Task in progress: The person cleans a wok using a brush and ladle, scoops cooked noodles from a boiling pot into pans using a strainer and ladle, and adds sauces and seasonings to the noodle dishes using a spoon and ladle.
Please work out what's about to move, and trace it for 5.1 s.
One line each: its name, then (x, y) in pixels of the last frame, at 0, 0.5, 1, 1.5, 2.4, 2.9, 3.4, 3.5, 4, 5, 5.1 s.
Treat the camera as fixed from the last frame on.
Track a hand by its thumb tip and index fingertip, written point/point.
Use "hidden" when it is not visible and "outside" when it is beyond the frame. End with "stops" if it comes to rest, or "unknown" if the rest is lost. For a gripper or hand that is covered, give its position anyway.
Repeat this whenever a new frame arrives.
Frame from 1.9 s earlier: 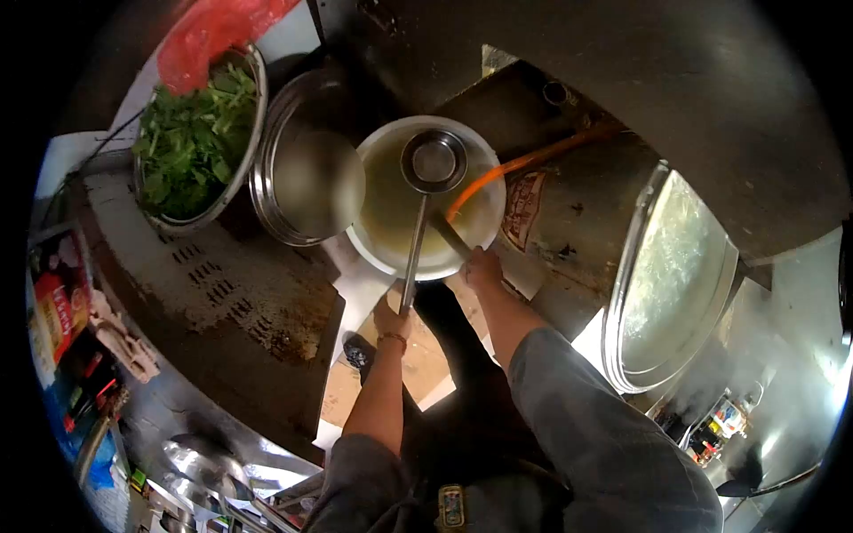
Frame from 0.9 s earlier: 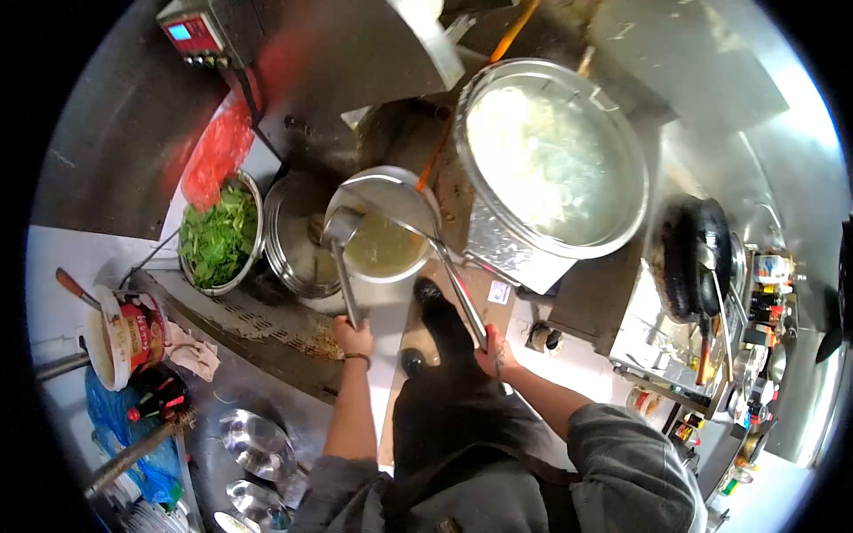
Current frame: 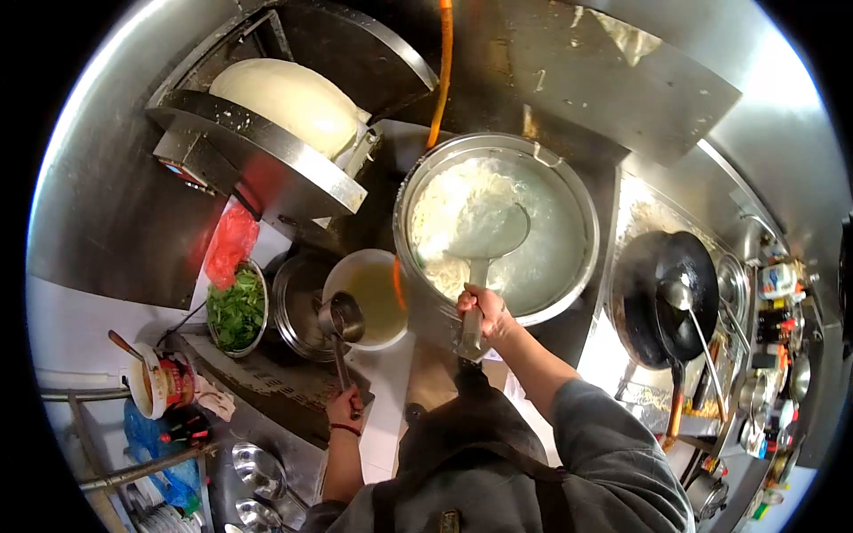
long-handled steel ladle: (341, 320) (343, 314) (338, 293) (406, 227) (409, 177) (405, 167) (413, 193) (427, 208) (486, 204) (302, 372) (284, 379)
large mesh strainer: (486, 235) (475, 232) (486, 203) (523, 213) (533, 241) (554, 218) (588, 148) (568, 160) (536, 273) (299, 359) (293, 354)
portion of plain noodles: hidden (463, 199) (470, 188) (511, 191) (529, 223) (539, 203) (564, 131) (547, 142) (518, 266) (290, 358) (284, 354)
left hand: (353, 384)/(350, 389) (355, 385)/(351, 388) (326, 407)/(327, 396) (343, 397)/(351, 377) (369, 330)/(376, 311) (383, 309)/(382, 298) (407, 317)/(404, 317) (423, 318)/(425, 314) (432, 351)/(435, 339) (316, 428)/(320, 426) (306, 435)/(310, 433)
right hand: (465, 285)/(472, 293) (486, 306)/(489, 312) (506, 296)/(512, 304) (551, 349)/(539, 346) (529, 372)/(527, 369) (591, 410)/(574, 395) (643, 456)/(624, 425) (624, 454)/(606, 426) (554, 425)/(544, 416) (428, 506)/(416, 494) (404, 473)/(393, 468)

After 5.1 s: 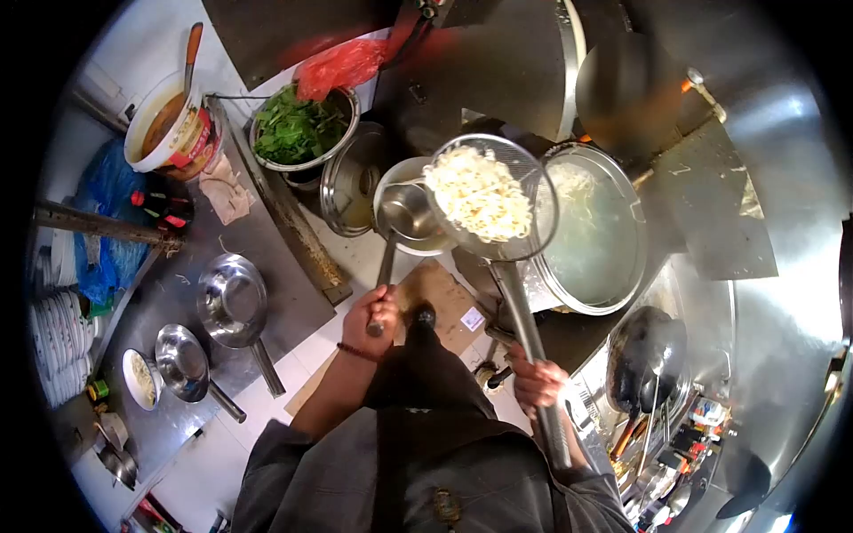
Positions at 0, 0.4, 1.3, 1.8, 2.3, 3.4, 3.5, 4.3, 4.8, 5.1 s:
long-handled steel ladle: (404, 215) (398, 154) (383, 211) (378, 223) (407, 243) (661, 245) stops
large mesh strainer: (493, 200) (435, 200) (431, 198) (459, 176) (472, 192) (640, 309) stops
portion of plain noodles: (480, 193) (426, 209) (419, 203) (440, 176) (448, 187) (606, 281) stops
left hand: (379, 286)/(385, 287) (373, 265)/(372, 256) (368, 290)/(365, 286) (342, 306)/(352, 302) (381, 281)/(398, 278) (579, 292)/(595, 263) (580, 294)/(598, 266) (574, 302)/(591, 276) (572, 304)/(592, 278) (579, 311)/(594, 284)
right hand: (543, 363)/(528, 356) (440, 257)/(444, 263) (430, 272)/(435, 272) (461, 299)/(463, 295) (474, 347)/(473, 346) (587, 394)/(587, 395) stops

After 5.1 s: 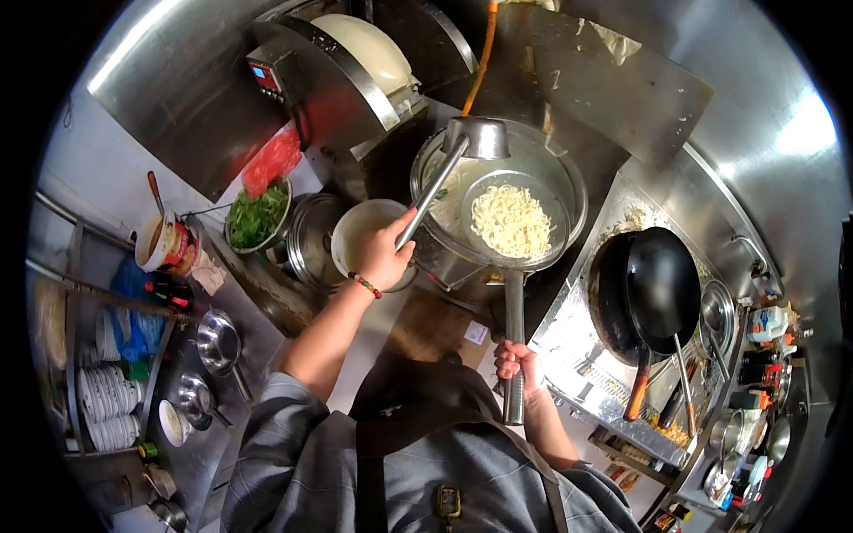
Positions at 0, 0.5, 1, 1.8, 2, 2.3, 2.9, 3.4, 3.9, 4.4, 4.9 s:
long-handled steel ladle: (475, 139) (444, 177) (249, 272) (146, 365) (151, 366) (158, 365) (191, 269) (315, 197) (352, 186) (398, 158) (403, 150)
large mesh strainer: (514, 221) (501, 222) (406, 238) (171, 326) (171, 328) (163, 332) (429, 186) (467, 195) (473, 168) (500, 150) (499, 172)
portion of plain noodles: (510, 221) (500, 222) (426, 239) (215, 330) (220, 344) stops
portion of noodles with greens: hidden hidden hidden hidden hidden hidden hidden (454, 167) (470, 152) (498, 141) (497, 164)
left hand: (408, 244)/(412, 214) (409, 277)/(413, 243) (274, 404)/(259, 370) (192, 408)/(193, 406) (204, 426)/(204, 426) (219, 454)/(208, 439) (217, 403)/(215, 382) (292, 308)/(296, 292) (314, 284)/(320, 272) (321, 273)/(336, 256) (327, 258)/(341, 242)
right hand: (508, 344)/(506, 344) (521, 331)/(512, 332) (490, 372)/(476, 367) (251, 416)/(254, 406) (253, 419)/(257, 410) (255, 423)/(260, 412) (455, 344)/(461, 346) (482, 246)/(492, 250) (491, 249)/(496, 255) (507, 258)/(504, 260) (498, 259)/(497, 261)

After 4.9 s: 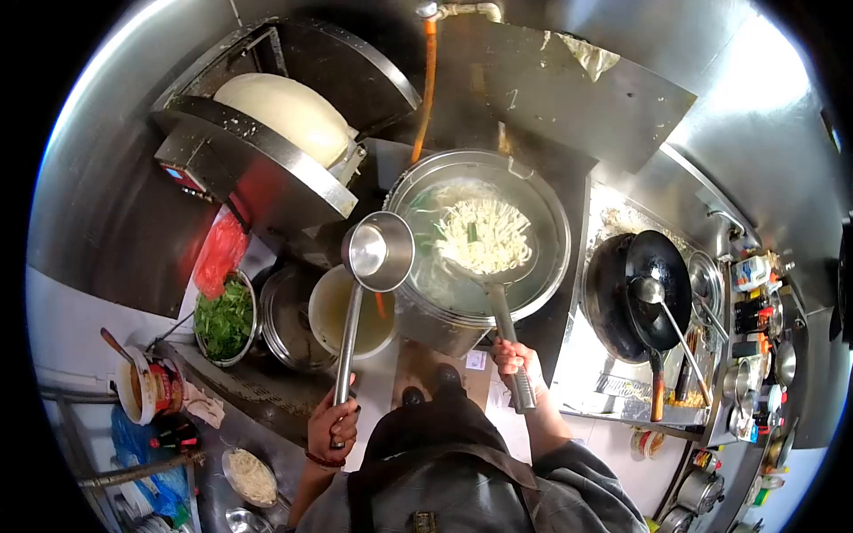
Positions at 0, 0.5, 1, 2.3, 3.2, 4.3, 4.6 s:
long-handled steel ladle: (377, 253) (394, 226) (377, 186) (394, 200) (284, 291) (282, 370) (295, 366)
large mesh strainer: (486, 244) (492, 247) (528, 202) (539, 205) (361, 323) (349, 317) (344, 312)
portion of noodles with greens: (482, 236) (489, 239) (509, 199) (524, 212) (341, 333) (344, 316) (339, 311)
left hand: (347, 407)/(350, 380) (349, 379)/(358, 352) (382, 312)/(376, 300) (420, 319)/(415, 309) (315, 478)/(290, 444) (317, 453)/(313, 449) (324, 450)/(320, 442)
right hand: (511, 340)/(511, 343) (510, 351)/(506, 353) (606, 382)/(586, 368) (637, 389)/(612, 380) (481, 446)/(463, 442) (373, 357)/(377, 360) (380, 367)/(385, 368)

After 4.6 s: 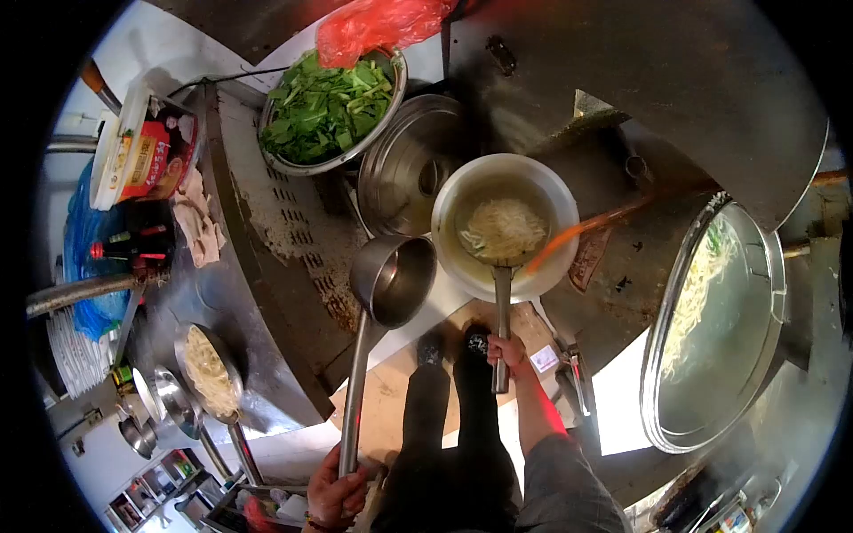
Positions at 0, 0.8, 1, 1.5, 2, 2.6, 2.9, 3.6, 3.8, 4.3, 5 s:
long-handled steel ladle: (392, 281) (371, 335) (406, 328) outside (801, 447) hidden hidden hidden hidden hidden hidden
large mesh strainer: (504, 229) (540, 249) (529, 311) outside (743, 523) (723, 504) (707, 512) (698, 528) (705, 530) outside outside
portion of noodles with greens: (504, 228) (530, 205) (518, 237) (675, 395) (740, 465) (718, 458) (703, 493) (697, 505) (706, 484) (702, 495) outside
left hand: (359, 476)/(353, 440) (321, 458)/(332, 455) (362, 417)/(374, 424) outside (694, 504)/(716, 482) (703, 532)/(741, 520) outside outside outside outside outside
right hand: (488, 337)/(493, 343) (485, 473)/(495, 468) (473, 519)/(477, 518) outside outside outside outside outside outside outside outside

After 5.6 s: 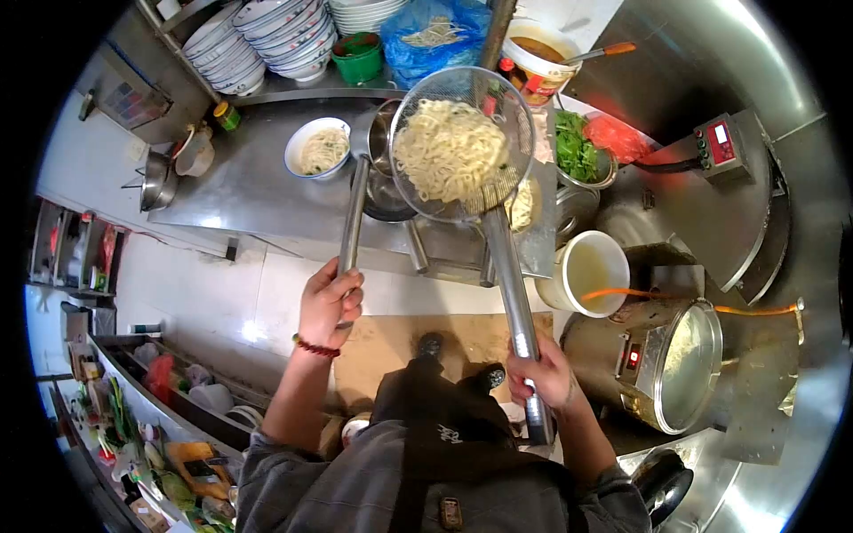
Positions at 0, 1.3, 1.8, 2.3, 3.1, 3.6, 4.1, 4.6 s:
long-handled steel ladle: (381, 140) (371, 141) (572, 126) (666, 282) (623, 293) (630, 276) stops
large mesh strainer: (461, 144) (463, 123) (708, 292) (694, 395) (716, 355) (719, 360) (737, 398) (722, 410)
portion of noodles with greens: (450, 152) (395, 183) stops
small clump of noodles and greens: hidden hidden hidden hidden hidden (721, 341) (743, 381) (723, 392)
left hand: (353, 271)/(353, 267) (362, 315)/(354, 288) (448, 323)/(460, 281) (608, 318)/(611, 316) (598, 309)/(597, 313) (568, 324)/(563, 323) (539, 329)/(536, 324) (487, 340)/(487, 336)
right hand: (512, 362)/(514, 349) (480, 341)/(489, 324) (631, 425)/(633, 413) (672, 409)/(672, 415) (685, 370)/(686, 373) (687, 403)/(687, 400) (689, 443)/(693, 435) (678, 447)/(679, 445)

